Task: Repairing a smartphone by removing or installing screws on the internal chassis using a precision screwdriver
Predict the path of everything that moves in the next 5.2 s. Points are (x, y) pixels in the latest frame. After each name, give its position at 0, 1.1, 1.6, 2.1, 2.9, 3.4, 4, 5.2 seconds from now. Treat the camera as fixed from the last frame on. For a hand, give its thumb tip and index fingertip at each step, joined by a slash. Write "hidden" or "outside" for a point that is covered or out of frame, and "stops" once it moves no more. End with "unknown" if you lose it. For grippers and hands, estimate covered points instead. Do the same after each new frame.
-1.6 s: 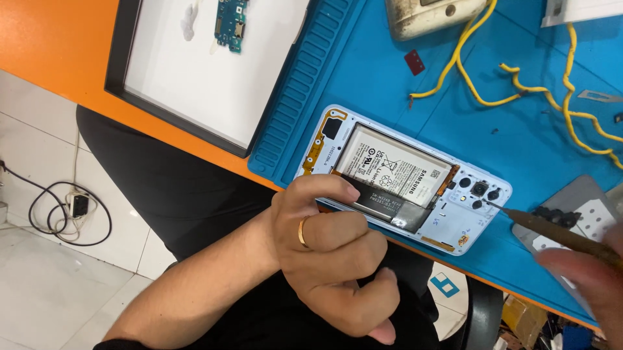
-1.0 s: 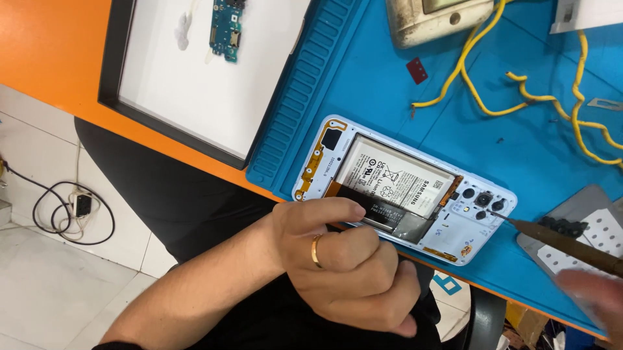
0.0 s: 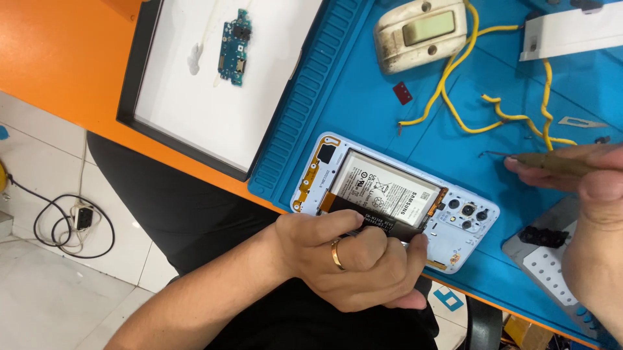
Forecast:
yellow precision screwdriver: (574, 167) (566, 277) (571, 271) (581, 248) (589, 244) (587, 251) outside (528, 310)
right hand: (605, 173)/(570, 151) (575, 302)/(585, 286) (589, 287)/(589, 275) (550, 262)/(542, 228) (568, 265)/(546, 255) (590, 250)/(541, 228) outside/(577, 169) (515, 306)/(512, 288)

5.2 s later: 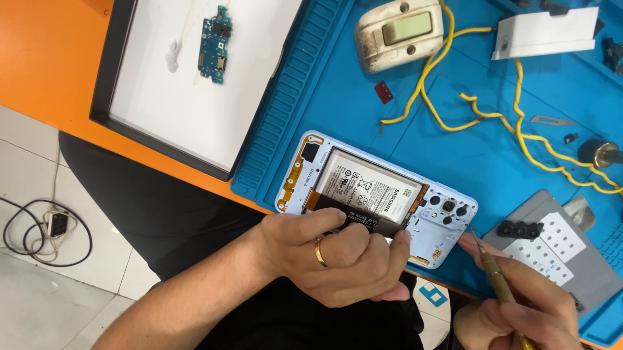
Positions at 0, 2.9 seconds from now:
yellow precision screwdriver: (505, 295) outside
left hand: (406, 298)/(402, 237) (383, 318)/(387, 261)
right hand: (494, 291)/(490, 274) (361, 21)/outside

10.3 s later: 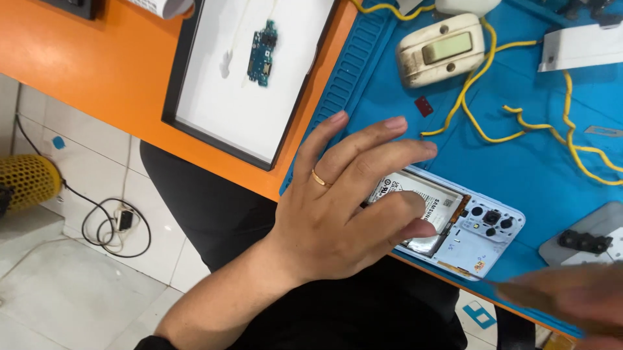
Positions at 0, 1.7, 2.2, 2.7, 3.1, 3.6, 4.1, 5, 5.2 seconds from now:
yellow precision screwdriver: (560, 309) hidden (524, 276) (570, 261) (539, 270) stops
left hand: (440, 230)/(407, 211) (431, 247)/(412, 219) (436, 240)/(398, 213) (431, 245)/(394, 215) (419, 241)/(392, 212) (415, 239)/(389, 214) (414, 239)/(387, 214) (411, 230)/(390, 213) (405, 216)/(392, 214)

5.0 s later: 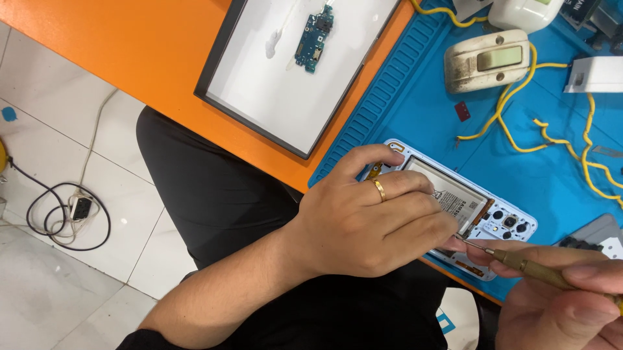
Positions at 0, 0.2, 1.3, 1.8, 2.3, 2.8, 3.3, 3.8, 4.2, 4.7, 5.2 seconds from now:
yellow precision screwdriver: (560, 278) (559, 279) (450, 271) (428, 265) (441, 250) (454, 230) (435, 240) (540, 178) (484, 194) (481, 199) (469, 200)
left hand: (469, 238)/(444, 222) (463, 225)/(446, 223) (358, 146)/(342, 139) (345, 151)/(329, 136) (330, 160)/(321, 135) (322, 160)/(317, 136) (308, 171)/(319, 138) (330, 159)/(329, 153) (354, 185)/(329, 160) (356, 188)/(334, 159) (347, 189)/(333, 159)
right hand: (603, 299)/(571, 271) (603, 302)/(565, 273) (434, 247)/(441, 264) (415, 263)/(417, 269) (436, 276)/(411, 213) (435, 256)/(442, 205) (411, 251)/(426, 233) (519, 195)/(499, 162) (489, 215)/(456, 177) (487, 226)/(460, 181) (469, 224)/(453, 184)

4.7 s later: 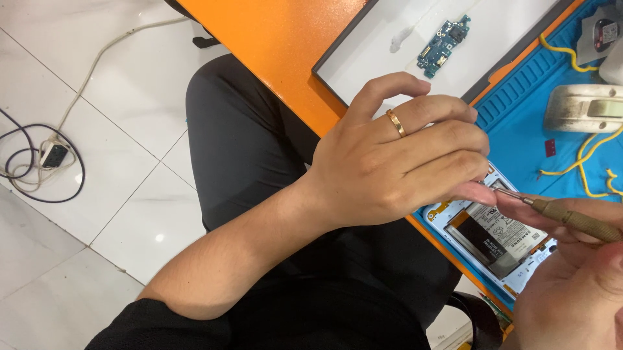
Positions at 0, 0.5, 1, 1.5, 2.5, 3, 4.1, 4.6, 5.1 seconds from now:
yellow precision screwdriver: (592, 227) (589, 226) (584, 228) (576, 230) (556, 263) (538, 264) (496, 251) (511, 264) (552, 299)
left hand: (510, 194)/(472, 160) (504, 194)/(470, 160) (506, 191)/(471, 158) (479, 141)/(468, 173) (510, 173)/(469, 156) (510, 175)/(468, 154) (486, 168)/(480, 169) (520, 186)/(522, 182) (589, 256)/(555, 238)
right hand: outside/(545, 205) outside/(545, 207) outside/(543, 210) outside/(531, 211) (545, 247)/(551, 237) (500, 247)/(528, 240) (466, 256)/(524, 266) (512, 275)/(498, 254) (563, 335)/(547, 294)

